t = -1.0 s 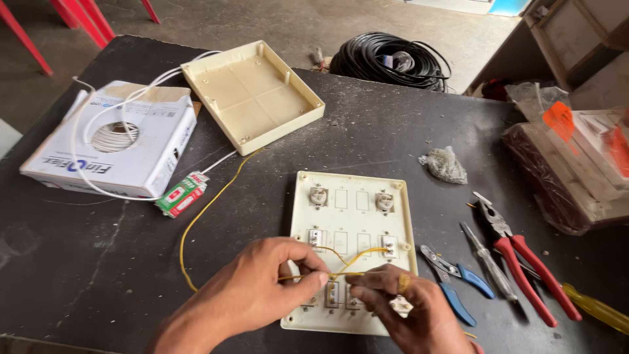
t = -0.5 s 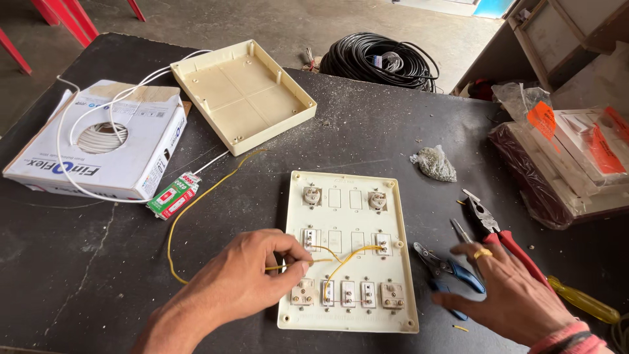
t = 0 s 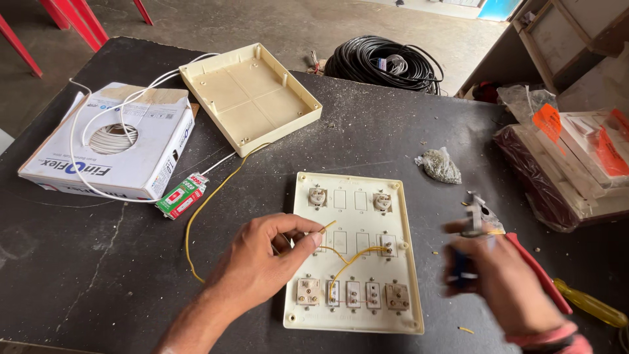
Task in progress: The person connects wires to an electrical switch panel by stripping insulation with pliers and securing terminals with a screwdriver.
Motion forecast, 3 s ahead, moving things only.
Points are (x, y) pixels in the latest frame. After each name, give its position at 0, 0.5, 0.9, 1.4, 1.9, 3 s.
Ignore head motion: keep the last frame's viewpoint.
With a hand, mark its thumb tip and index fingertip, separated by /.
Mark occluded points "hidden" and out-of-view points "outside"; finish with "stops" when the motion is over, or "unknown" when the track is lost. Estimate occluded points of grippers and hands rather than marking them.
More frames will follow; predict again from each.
long yellow wire: (187, 248) (202, 255) (202, 254) (204, 254) (205, 253) (200, 250)
blue-handled wire stripper: (469, 246) (380, 267) (373, 266) (368, 265) (370, 266) (454, 251)
left hand: (318, 241)/(319, 237) (345, 254)/(351, 245) (352, 253)/(354, 250) (352, 251)/(352, 256) (354, 251)/(354, 256) (347, 264)/(347, 263)
right hand: (464, 236)/(445, 231) (374, 278)/(379, 247) (365, 279)/(377, 244) (365, 278)/(384, 255) (363, 274)/(373, 260) (374, 280)/(365, 249)

